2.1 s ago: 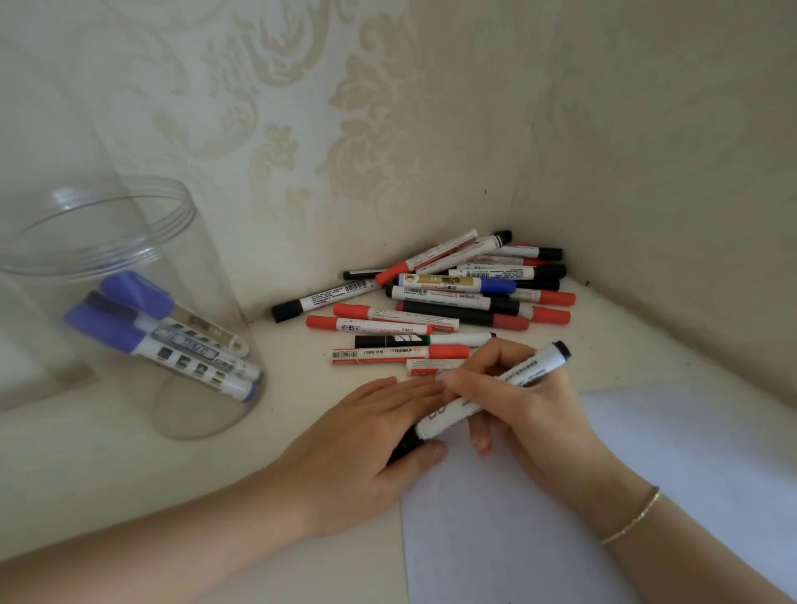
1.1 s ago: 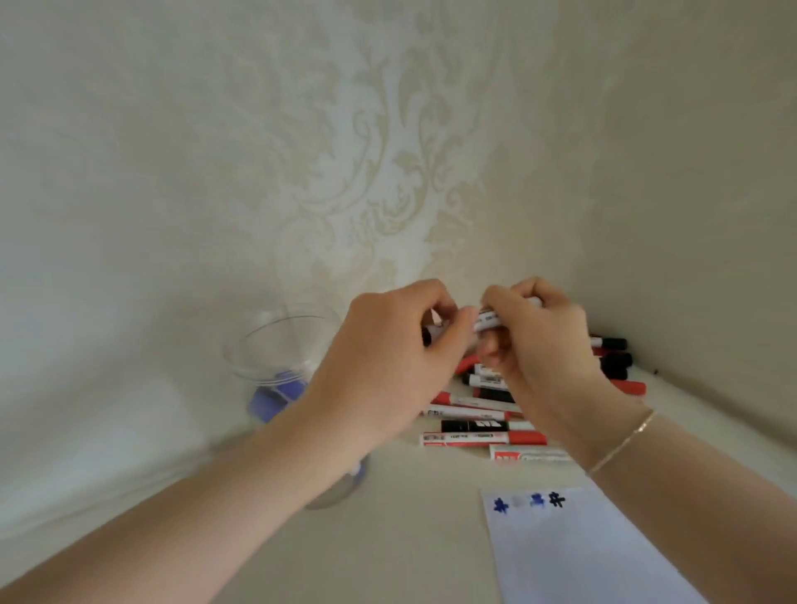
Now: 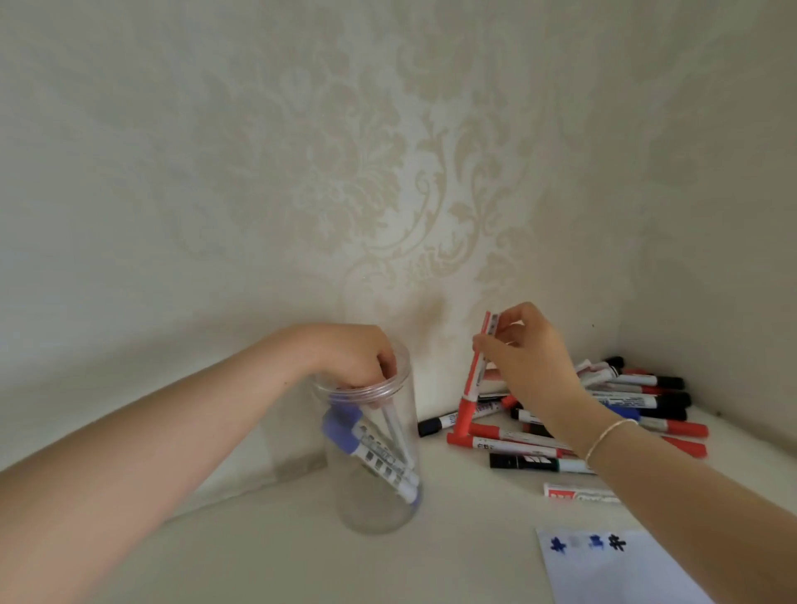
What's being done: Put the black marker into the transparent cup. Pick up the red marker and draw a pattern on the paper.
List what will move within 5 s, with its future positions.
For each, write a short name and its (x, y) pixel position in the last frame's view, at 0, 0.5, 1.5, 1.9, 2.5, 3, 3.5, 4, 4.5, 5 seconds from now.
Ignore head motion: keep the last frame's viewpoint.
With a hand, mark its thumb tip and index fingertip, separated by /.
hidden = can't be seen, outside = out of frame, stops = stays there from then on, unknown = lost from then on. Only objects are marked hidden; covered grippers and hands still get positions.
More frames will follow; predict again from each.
white marker with black cap: (391, 423) (372, 433) stops
red-striped marker: (476, 374) (503, 336) (726, 450) (690, 470) (693, 476) (691, 477) (687, 475) (691, 482) (635, 496) (613, 510)
red marker cap: hidden hidden hidden hidden hidden hidden hidden (548, 488) (568, 512) (564, 522)
left hand: (387, 403)/(390, 395) (519, 372)/(484, 371) (626, 572)/(597, 527) (623, 591)/(630, 560) (626, 589)/(629, 558) (626, 589)/(631, 554) (625, 593)/(629, 561) (562, 493)/(573, 447) (587, 520)/(600, 455) (615, 529)/(609, 515)
right hand: (476, 333)/(490, 325) (513, 305)/(515, 303) (634, 445)/(659, 454) (638, 470)/(654, 495) (639, 486)/(657, 506) (637, 485)/(648, 503) (641, 488)/(669, 507) (659, 449)/(645, 466) (611, 476)/(618, 491) (628, 455)/(661, 476)

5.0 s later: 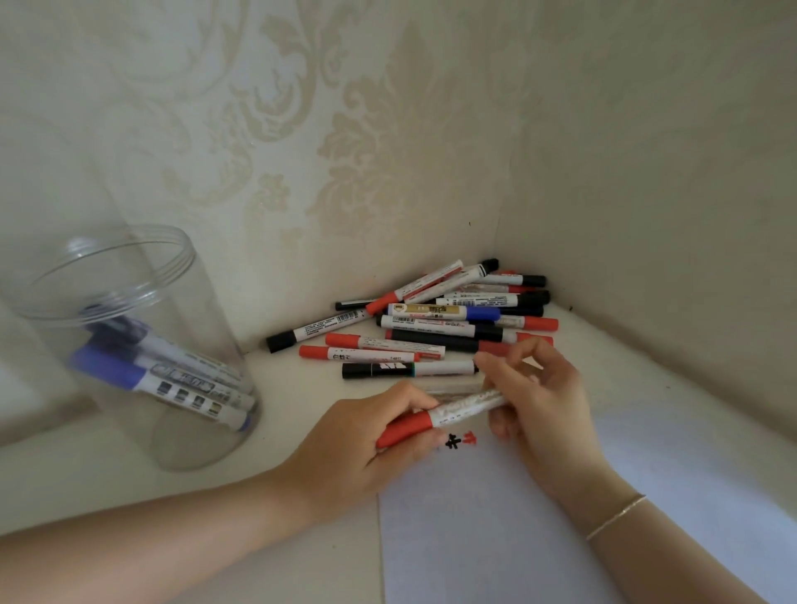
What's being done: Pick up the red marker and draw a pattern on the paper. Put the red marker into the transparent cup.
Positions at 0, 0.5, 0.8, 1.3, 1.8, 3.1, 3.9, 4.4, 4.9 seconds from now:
red-striped marker: (458, 410) (441, 426) (427, 229) (99, 175) (213, 327) (185, 346) stops
white marker with red ends: (357, 355) (357, 355) (357, 355) (357, 355) (349, 356) (430, 275) (563, 329) (552, 367) (547, 385)
red marker cap: (398, 431) (385, 441) (360, 179) outside (175, 277) hidden hidden hidden hidden
left hand: (446, 433)/(445, 418) (445, 437)/(419, 433) (422, 196)/(388, 190) (30, 91)/(23, 76) (181, 301)/(203, 295) (404, 303)/(425, 304) (366, 398)/(397, 383) (466, 506)/(464, 402) (467, 507)/(466, 403)
right hand: (477, 355)/(504, 373) (459, 373)/(485, 406) (450, 231)/(455, 244) (307, 324)/(308, 308) (344, 341)/(334, 330) (367, 267)/(403, 298) (519, 320)/(541, 339) (486, 355)/(509, 361) (498, 388)/(521, 409)

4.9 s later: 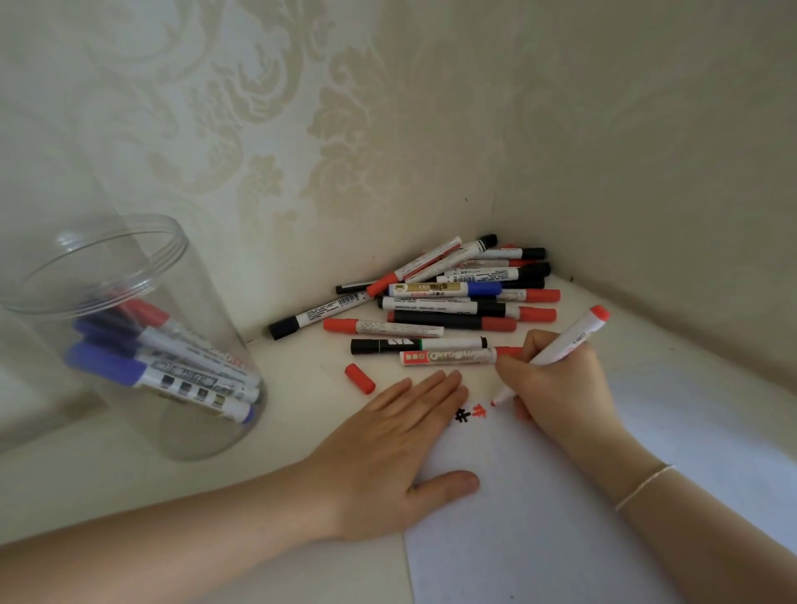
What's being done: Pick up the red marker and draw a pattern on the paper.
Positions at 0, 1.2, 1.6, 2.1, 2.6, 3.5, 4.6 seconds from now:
white marker with red ends: (552, 354) (550, 353) (550, 352) (541, 299) (481, 330) (495, 337) (494, 334)
red marker cap: (360, 379) (360, 379) (360, 379) (359, 381) (367, 392) (394, 370) (397, 363)
left hand: (479, 475)/(473, 376) (480, 473)/(473, 373) (478, 474)/(473, 375) (338, 389)/(383, 360) (368, 384)/(377, 371) (404, 385)/(410, 368) (407, 349)/(420, 365)
right hand: (504, 360)/(527, 378) (503, 363)/(518, 377) (507, 364)/(520, 374) (466, 289)/(490, 315) (442, 309)/(441, 325) (459, 317)/(462, 331) (455, 312)/(464, 330)

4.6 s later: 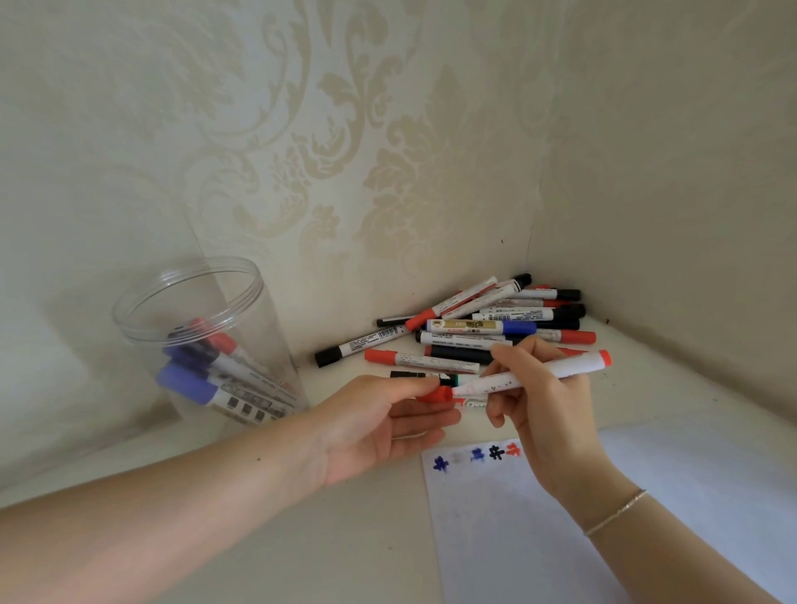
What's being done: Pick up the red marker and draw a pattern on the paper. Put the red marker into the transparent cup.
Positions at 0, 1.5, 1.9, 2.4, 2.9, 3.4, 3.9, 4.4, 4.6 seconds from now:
white marker with red ends: (530, 375) (283, 176) (206, 288) (233, 352) stops
red-striped marker: (421, 362) (421, 362) (413, 358) (391, 356) (413, 316) (450, 323) (467, 319) (543, 338) (559, 343)
red marker cap: (436, 396) (183, 83) hidden hidden hidden hidden hidden hidden hidden
left hand: (445, 383)/(458, 399) (253, 87)/(226, 109) (201, 242)/(204, 258) (251, 303)/(250, 313) (380, 325)/(384, 295) (430, 339)/(423, 350) (450, 340)/(444, 348) (401, 393)/(434, 380) (404, 395)/(434, 381)
right hand: (491, 350)/(500, 368) (338, 202)/(334, 261) (388, 347)/(392, 336) (375, 344)/(374, 345) (409, 329)/(396, 306) (448, 291)/(458, 306) (431, 313)/(423, 330) (518, 317)/(511, 328) (533, 318)/(528, 328)

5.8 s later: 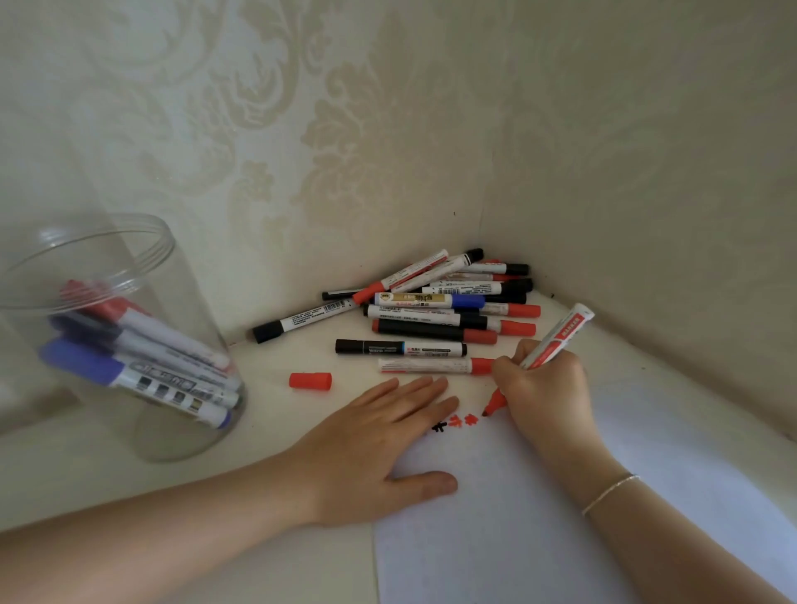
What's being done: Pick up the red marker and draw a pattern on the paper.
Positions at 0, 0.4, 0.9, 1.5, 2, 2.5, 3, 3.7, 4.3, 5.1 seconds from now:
red-striped marker: (539, 357) (539, 358) (539, 359) (539, 360) (542, 359) (544, 356) (554, 329) (491, 316) (454, 328) (399, 283)
red marker cap: (310, 381) (310, 381) (310, 381) (310, 381) (310, 381) (310, 381) (337, 377) (382, 372) (388, 360) (266, 163)
left hand: (456, 480)/(464, 389) (455, 478)/(463, 388) (458, 479)/(464, 387) (459, 477)/(474, 400) (458, 476)/(474, 398) (459, 477)/(473, 398) (308, 370)/(340, 343) (387, 382)/(379, 379) (407, 368)/(397, 365) (380, 232)/(324, 285)
right hand: (504, 364)/(522, 381) (503, 365)/(523, 382) (497, 366)/(506, 379) (497, 369)/(515, 384) (502, 367)/(523, 382) (503, 360)/(513, 379) (499, 311)/(515, 334) (452, 304)/(456, 321) (410, 311)/(425, 325) (443, 274)/(455, 303)

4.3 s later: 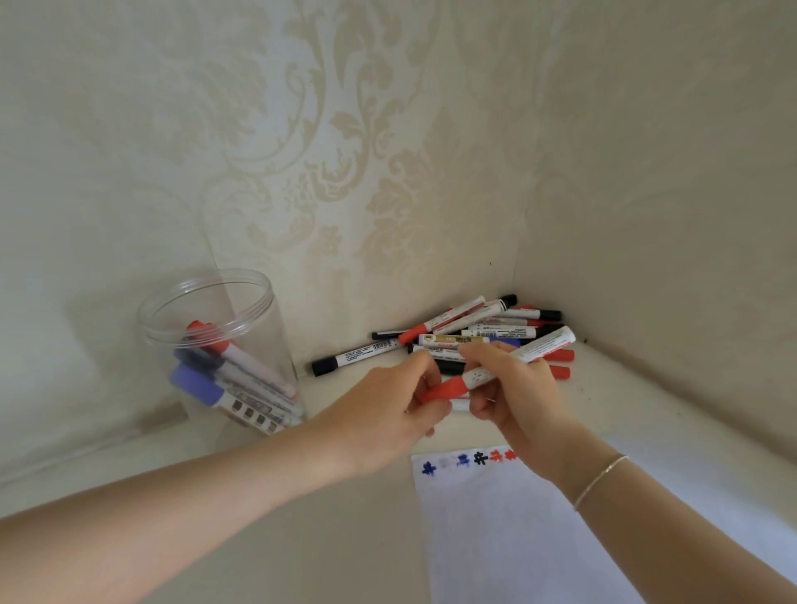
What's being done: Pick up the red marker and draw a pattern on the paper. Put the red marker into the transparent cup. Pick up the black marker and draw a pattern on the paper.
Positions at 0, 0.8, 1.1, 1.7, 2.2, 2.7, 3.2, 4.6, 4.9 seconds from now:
red-striped marker: (498, 366) (461, 330) (374, 203) (188, 223) (255, 354) (259, 360) stops
black and white barrel marker: (445, 391) (445, 391) (445, 391) (424, 390) (379, 347) (345, 300) (430, 266) (508, 289) (503, 300)
red marker cap: (438, 392) (363, 240) (318, 148) (183, 163) (246, 298) hidden hidden hidden hidden
left hand: (453, 400)/(444, 398) (436, 285)/(392, 327) (390, 151)/(354, 172) (231, 185)/(198, 181) (260, 312)/(261, 321) (328, 289)/(347, 253) (388, 304)/(382, 319) (362, 417)/(404, 375) (358, 410)/(396, 369)
right hand: (455, 351)/(468, 363) (486, 320)/(497, 345) (413, 229)/(421, 249) (400, 381)/(398, 345) (357, 340)/(346, 335) (326, 317)/(342, 282) (375, 269)/(409, 288) (471, 289)/(487, 305) (466, 298)/(476, 309)

